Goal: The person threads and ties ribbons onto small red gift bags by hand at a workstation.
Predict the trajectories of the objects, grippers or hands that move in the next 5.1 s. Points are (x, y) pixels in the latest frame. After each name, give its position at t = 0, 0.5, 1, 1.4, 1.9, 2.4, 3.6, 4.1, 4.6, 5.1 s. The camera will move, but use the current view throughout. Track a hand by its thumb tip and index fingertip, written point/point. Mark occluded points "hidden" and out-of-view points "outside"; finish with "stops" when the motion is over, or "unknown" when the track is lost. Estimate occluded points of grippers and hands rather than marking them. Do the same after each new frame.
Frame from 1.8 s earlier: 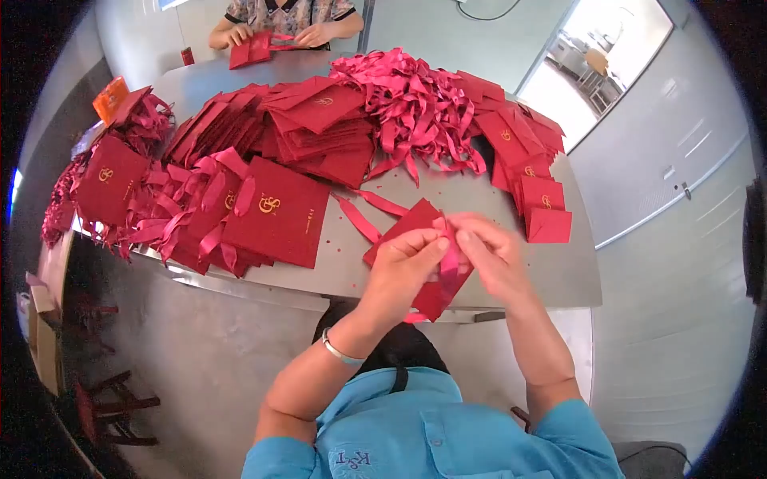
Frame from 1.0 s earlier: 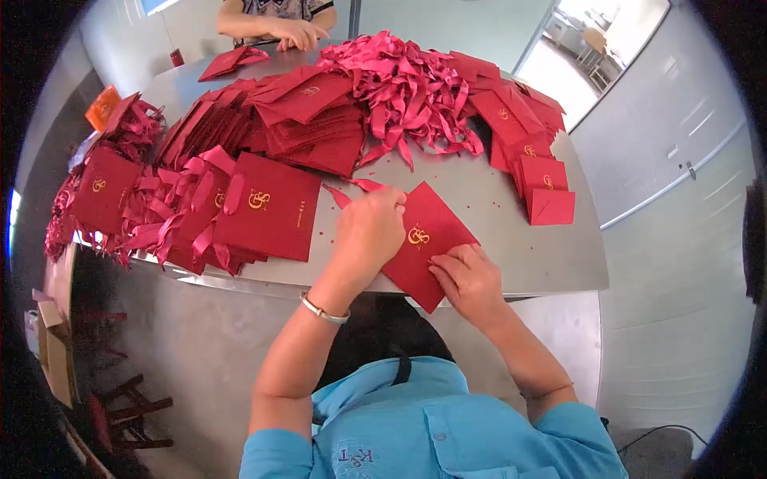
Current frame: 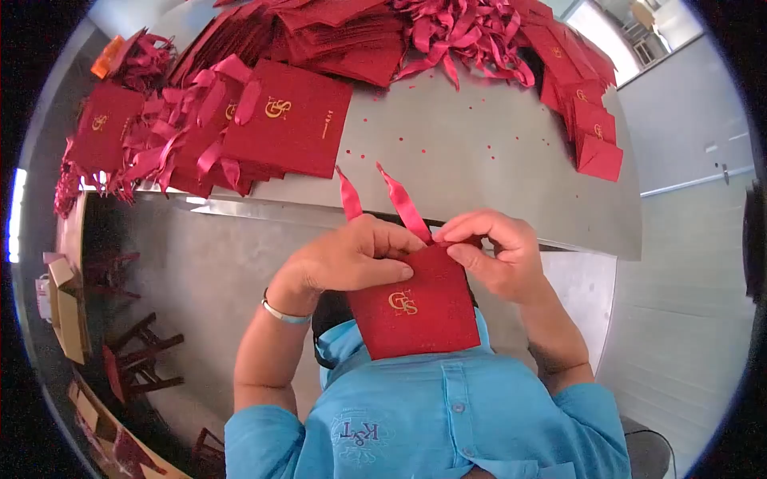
small red gift bag with gold logo: (415, 302) (394, 301) (385, 294) (387, 291) (384, 294) (381, 293) (375, 301) (371, 298) (367, 297) (353, 302)
pink satin ribbon: (407, 211) (378, 194) (362, 187) (356, 185) (360, 197) (345, 199) (339, 212) (334, 209) (336, 209) (332, 214)
left hand: (407, 276)/(427, 263) (391, 263)/(410, 230) (380, 262)/(380, 225) (380, 260)/(379, 222) (385, 263)/(384, 244) (376, 265)/(374, 252) (366, 276)/(363, 262) (365, 269)/(354, 257) (366, 264)/(362, 259) (355, 258)/(368, 255)
right hand: (454, 245)/(455, 236) (419, 240)/(424, 229) (412, 233)/(416, 221) (407, 230)/(411, 220) (404, 233)/(412, 224) (391, 230)/(396, 220) (385, 237)/(391, 225) (379, 237)/(385, 226) (390, 226)/(390, 221) (387, 257)/(376, 257)

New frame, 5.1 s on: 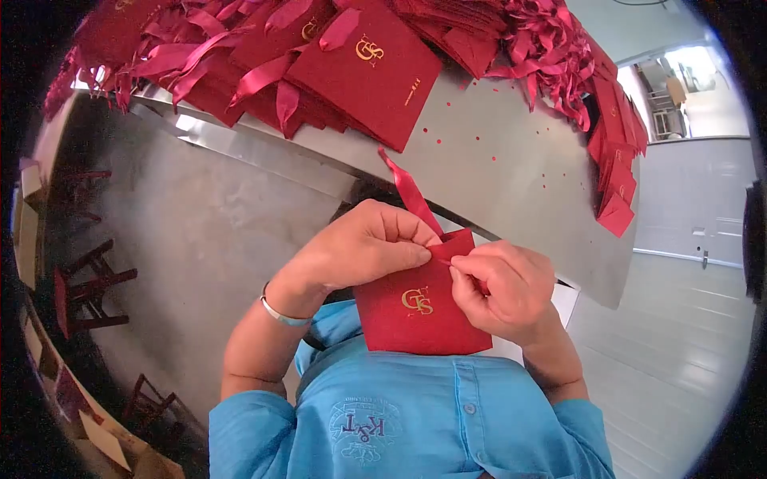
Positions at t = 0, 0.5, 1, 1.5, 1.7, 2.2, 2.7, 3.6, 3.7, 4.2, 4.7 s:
small red gift bag with gold logo: (417, 305) (421, 310) (439, 314) (434, 310) (437, 312) (436, 315) (444, 323) (453, 312) (451, 310) (448, 312) (443, 313)
pink satin ribbon: (413, 199) (419, 198) (428, 194) (430, 195) (432, 196) (430, 195) (440, 206) (428, 202) (423, 201) (422, 207) (419, 205)
left hand: (427, 256)/(439, 255) (434, 259)/(443, 251) (440, 250)/(447, 248) (435, 248)/(441, 242) (441, 250)/(448, 245) (442, 250)/(444, 245) (444, 256)/(449, 252) (438, 287)/(449, 263) (437, 285)/(447, 264) (435, 272)/(432, 265) (424, 268)/(431, 262)
right hand: (463, 264)/(465, 265) (473, 275)/(478, 281) (470, 262)/(476, 256) (465, 267)/(470, 258) (465, 276)/(468, 265) (462, 276)/(475, 269) (471, 289)/(476, 280) (467, 252)/(472, 244) (465, 250)/(469, 242) (460, 251)/(467, 243) (458, 248)/(463, 242)

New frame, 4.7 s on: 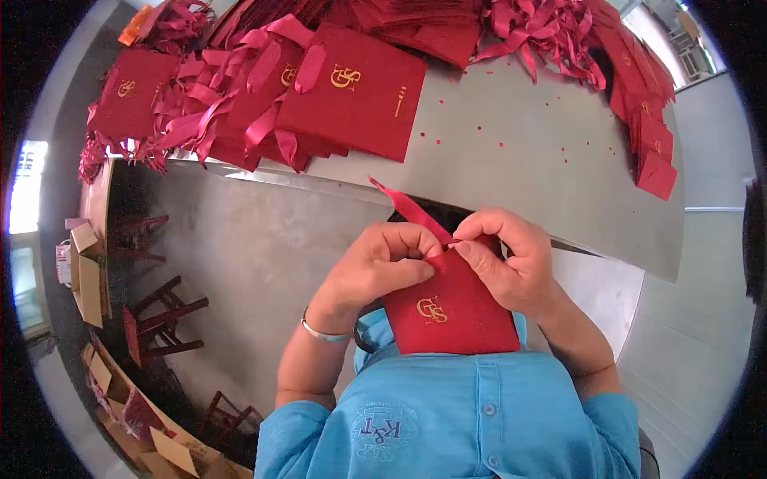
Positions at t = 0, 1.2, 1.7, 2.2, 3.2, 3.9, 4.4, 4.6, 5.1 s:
small red gift bag with gold logo: (451, 311) (437, 325) (457, 321) (468, 325) (524, 344) (519, 332) (522, 332) (531, 332) (524, 325)
pink satin ribbon: (413, 212) (415, 209) (446, 219) (456, 211) (503, 229) (513, 249) (508, 252) (514, 247) (518, 226)
left hand: (428, 270)/(434, 264) (443, 258)/(448, 249) (461, 261)/(467, 247) (483, 272)/(487, 255) (530, 316)/(531, 292) (512, 305)/(513, 284) (511, 306)/(514, 287) (519, 304)/(528, 286) (518, 291)/(520, 270)
right hand: (460, 247)/(463, 239) (468, 271)/(478, 264) (492, 283)/(498, 270) (516, 269)/(511, 252) (532, 299)/(503, 286) (523, 221)/(520, 203) (533, 250)/(525, 258) (525, 254)/(514, 254) (523, 242)/(519, 233)

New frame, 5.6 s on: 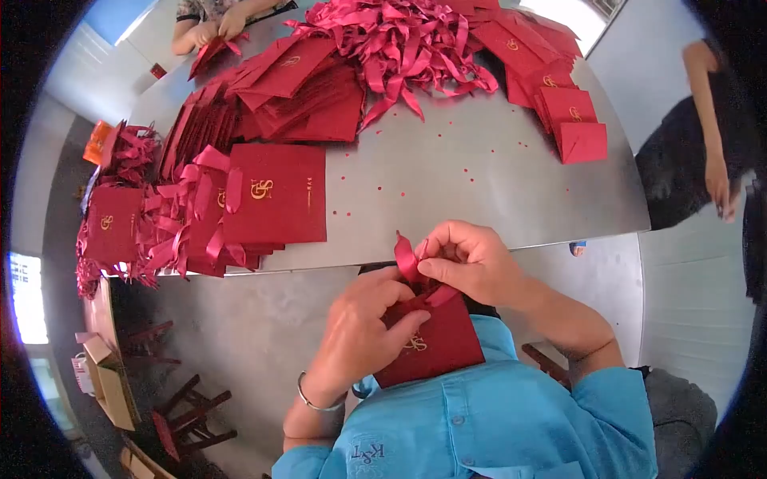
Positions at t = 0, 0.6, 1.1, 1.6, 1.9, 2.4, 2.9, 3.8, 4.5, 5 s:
small red gift bag with gold logo: (437, 339) (452, 301) (441, 267) (434, 271) (435, 273) (435, 274) (437, 272) (431, 275) (437, 276) (443, 272)
pink satin ribbon: (413, 269) (424, 239) (436, 195) (442, 189) (439, 194) (437, 191) (436, 185) (436, 188) (440, 184) (436, 178)
left hand: (419, 312)/(409, 294) (431, 288)/(436, 273) (434, 224)/(436, 199) (438, 228)/(443, 213) (432, 230)/(436, 203) (432, 229)/(425, 168) (429, 230)/(418, 163) (430, 233)/(432, 165) (435, 239)/(439, 207) (436, 234)/(439, 199)
right hand: (424, 265)/(428, 260) (453, 257)/(467, 246) (439, 179)/(445, 178) (449, 190)/(453, 185) (444, 181)/(447, 178) (442, 175)/(437, 162) (438, 154)/(438, 138) (426, 147)/(425, 135) (434, 159)/(435, 137) (435, 153)/(437, 130)

